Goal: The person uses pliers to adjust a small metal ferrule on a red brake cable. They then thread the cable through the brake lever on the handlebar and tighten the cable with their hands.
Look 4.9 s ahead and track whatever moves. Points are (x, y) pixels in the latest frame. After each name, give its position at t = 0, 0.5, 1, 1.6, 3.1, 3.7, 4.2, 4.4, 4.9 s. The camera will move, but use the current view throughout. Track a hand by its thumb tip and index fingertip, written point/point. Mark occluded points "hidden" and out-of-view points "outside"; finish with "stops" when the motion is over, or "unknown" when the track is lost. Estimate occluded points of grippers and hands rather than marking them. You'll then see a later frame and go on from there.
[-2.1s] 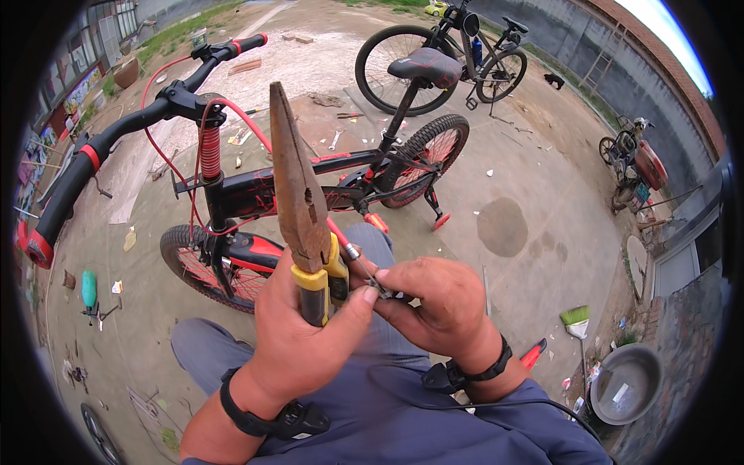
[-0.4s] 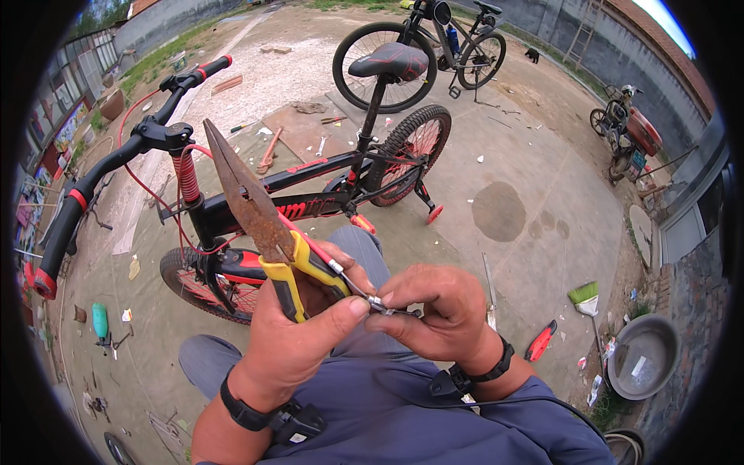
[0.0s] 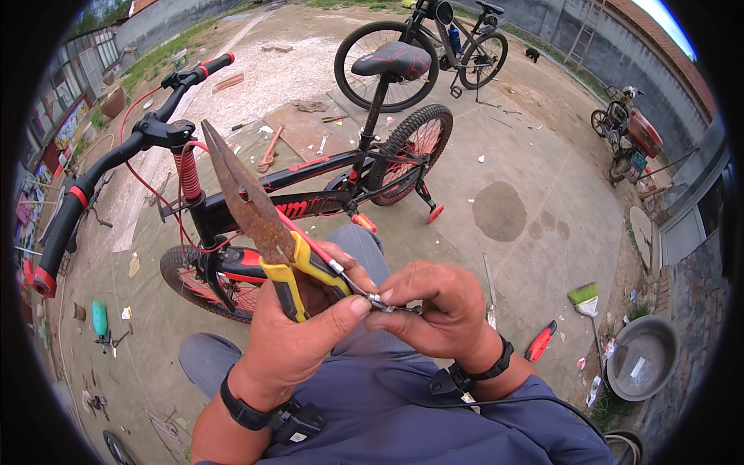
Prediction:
rusty pliers with yellow handles: (269, 232) (267, 233) (241, 226) (309, 280) (351, 320) (347, 323) (344, 323) stops
red brake cable: (305, 238) (303, 237) (276, 222) (269, 213) (281, 206) (283, 203) (278, 204) (278, 200) (277, 197)
small silver metal ferrule: (381, 303) (383, 302) (388, 300) (420, 304) (404, 296) (404, 299) (396, 299) (394, 297) (392, 294)
left hand: (369, 307)/(339, 250) (361, 302)/(335, 249) (340, 292)/(311, 237) (334, 324)/(338, 298) (320, 339)/(330, 299) (319, 341)/(322, 311) (315, 339)/(318, 314) (311, 338)/(315, 313) (309, 338)/(313, 313)
right hand: (365, 324)/(385, 298) (375, 318)/(382, 290) (386, 311)/(377, 288) (413, 321)/(413, 289) (413, 310)/(419, 297) (407, 312)/(405, 295) (396, 314)/(394, 300) (395, 314)/(394, 299) (397, 304)/(391, 298)

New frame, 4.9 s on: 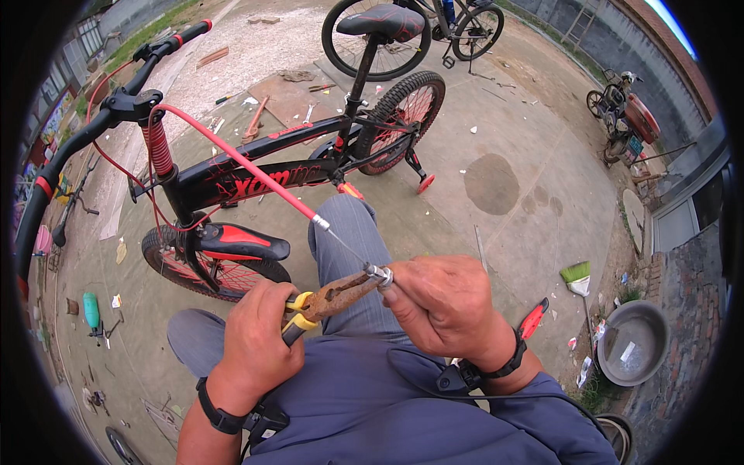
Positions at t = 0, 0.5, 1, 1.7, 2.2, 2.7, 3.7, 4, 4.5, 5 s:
rusty pliers with yellow handles: (323, 302) (322, 296) (317, 293) (319, 298) (320, 302) (320, 300) (284, 224) (243, 218) (254, 207) (259, 209)
red brake cable: (246, 164) (248, 158) (249, 160) (246, 167) (246, 168) (246, 163) (240, 167) (238, 171) (246, 182) (254, 196)
left hand: (290, 321)/(293, 294) (295, 321)/(303, 280) (291, 319)/(299, 275) (289, 316)/(299, 282) (294, 321)/(299, 292) (292, 320)/(297, 293) (342, 289)/(333, 251) (302, 266)/(299, 233) (327, 258)/(315, 219) (345, 269)/(324, 223)
right hand: (385, 285)/(378, 278) (380, 286)/(384, 277) (382, 287)/(387, 280) (382, 293)/(389, 287) (387, 291)/(380, 281) (386, 288)/(378, 278) (383, 301)/(375, 299) (388, 293)/(381, 285) (385, 289)/(377, 268) (385, 280)/(379, 258)

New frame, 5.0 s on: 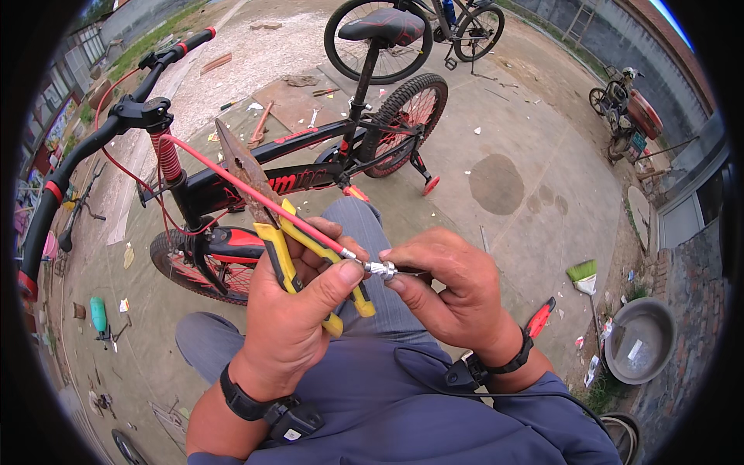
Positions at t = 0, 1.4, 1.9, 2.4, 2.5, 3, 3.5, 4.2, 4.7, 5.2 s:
rusty pliers with yellow handles: (266, 212) (223, 206) (231, 220) (246, 223) (247, 221) (252, 223) (252, 224) (236, 260) (214, 387) (274, 413)
red brake cable: (262, 199) (230, 197) (229, 209) (238, 206) (238, 205) (243, 205) (242, 205) (239, 171) (178, 198) (132, 218)
small silver metal ferrule: (381, 270) (375, 276) (367, 274) (358, 272) (357, 273) (358, 271) (356, 271) (333, 283) (229, 358) (160, 345)
left hand: (350, 268)/(329, 224) (302, 259)/(283, 209) (312, 270)/(289, 217) (323, 266)/(299, 218) (324, 265)/(300, 218) (327, 264)/(306, 221) (326, 266)/(305, 224) (252, 299)/(244, 281) (225, 396)/(216, 398) (279, 418)/(269, 422)
right hand: (389, 278)/(383, 257) (385, 284)/(373, 263) (373, 285)/(361, 261) (363, 286)/(362, 264) (363, 288)/(362, 269) (363, 287)/(367, 275) (360, 285)/(359, 271) (338, 291)/(322, 287) (237, 376)/(221, 361) (167, 362)/(160, 349)

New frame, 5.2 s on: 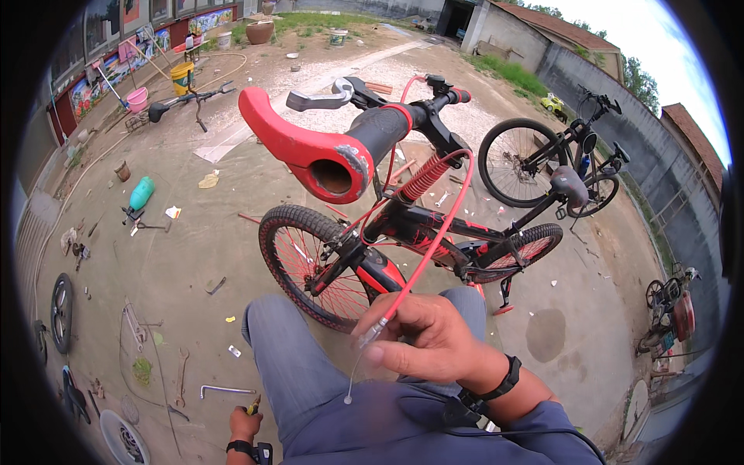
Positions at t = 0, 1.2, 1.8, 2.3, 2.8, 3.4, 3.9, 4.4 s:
rusty pliers with yellow handles: (253, 406) (241, 365) stops
red brake cable: (444, 227) (396, 251) (382, 240) (355, 242) (304, 155) (280, 140) (309, 148) (297, 69)
small silver metal ferrule: (369, 336) (331, 309) (323, 306) (299, 291) (258, 179) (265, 153) (234, 189) hidden
left hand: (260, 415)/(245, 411) (322, 324)/(325, 295) (310, 309)/(322, 290) (287, 293)/(295, 283) (237, 190)/(251, 167) (246, 159)/(268, 146) (219, 189)/(227, 177) (220, 115)/(228, 98)
right hand: (369, 355)/(358, 337) (335, 317)/(329, 295) (347, 275)/(339, 272) (439, 225)/(440, 206) (372, 98)/(354, 84) (366, 96)/(354, 83) (358, 72)/(360, 73) (361, 76)/(369, 57)

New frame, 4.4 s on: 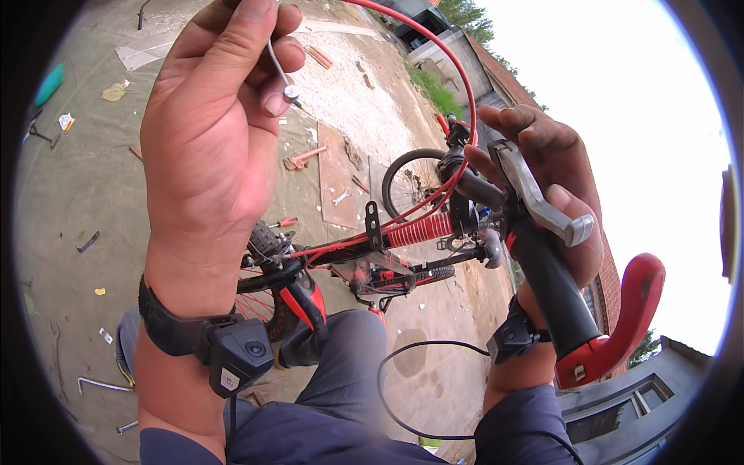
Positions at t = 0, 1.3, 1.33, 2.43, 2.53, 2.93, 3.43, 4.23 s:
red brake cable: (448, 52) (513, 82) (517, 83) (537, 112) (542, 118) (545, 67) (549, 64) (569, 102)
small silver metal ferrule: hidden hidden hidden (474, 206) (484, 211) (511, 124) (527, 113) (538, 180)
left hand: (237, 11)/outside (462, 211)/(465, 189) (459, 218)/(463, 197) (457, 242)/(447, 161) (465, 246)/(456, 162) (487, 160)/(483, 93) (501, 136)/(497, 92) (490, 221)/(542, 173)
right hand: (567, 192)/(526, 125) (520, 137)/(474, 116) (507, 134)/(466, 119) (501, 158)/(488, 155) (506, 158)/(489, 157) (597, 105)/(483, 88) (600, 103)/(501, 68) (581, 114)/(497, 64)

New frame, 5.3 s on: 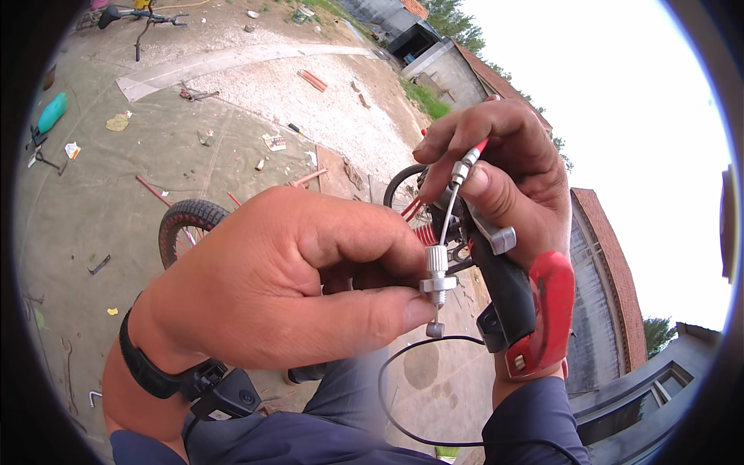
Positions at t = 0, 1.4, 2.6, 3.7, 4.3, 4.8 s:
red brake cable: (479, 148) (463, 164) (495, 111) (461, 132) (460, 130) (459, 121)
small silver metal ferrule: (437, 274) (419, 209) (435, 218) (484, 123) (484, 121) (481, 117)
left hand: (408, 322)/(409, 301) (389, 209)/(393, 225) (391, 300)/(395, 276) (450, 162)/(450, 148) (443, 158)/(443, 151) (443, 139)/(445, 150)
right hand: (463, 178)/(455, 136) (437, 196)/(435, 160) (456, 208)/(450, 185) (512, 113)/(494, 102) (513, 111)/(496, 104) (507, 110)/(492, 97)

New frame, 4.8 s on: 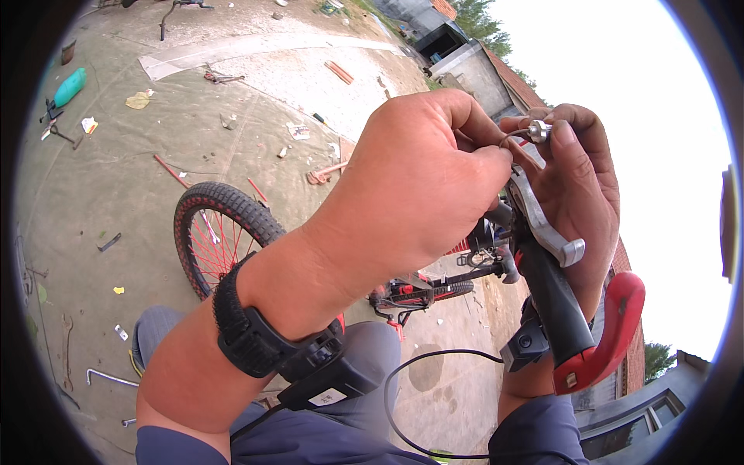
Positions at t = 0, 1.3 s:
red brake cable: (517, 133) (500, 167)
small silver metal ferrule: (538, 131) (529, 149)
left hand: (502, 149)/(499, 160) (460, 214)/(472, 207)
right hand: (565, 128)/(549, 112) (552, 132)/(532, 132)

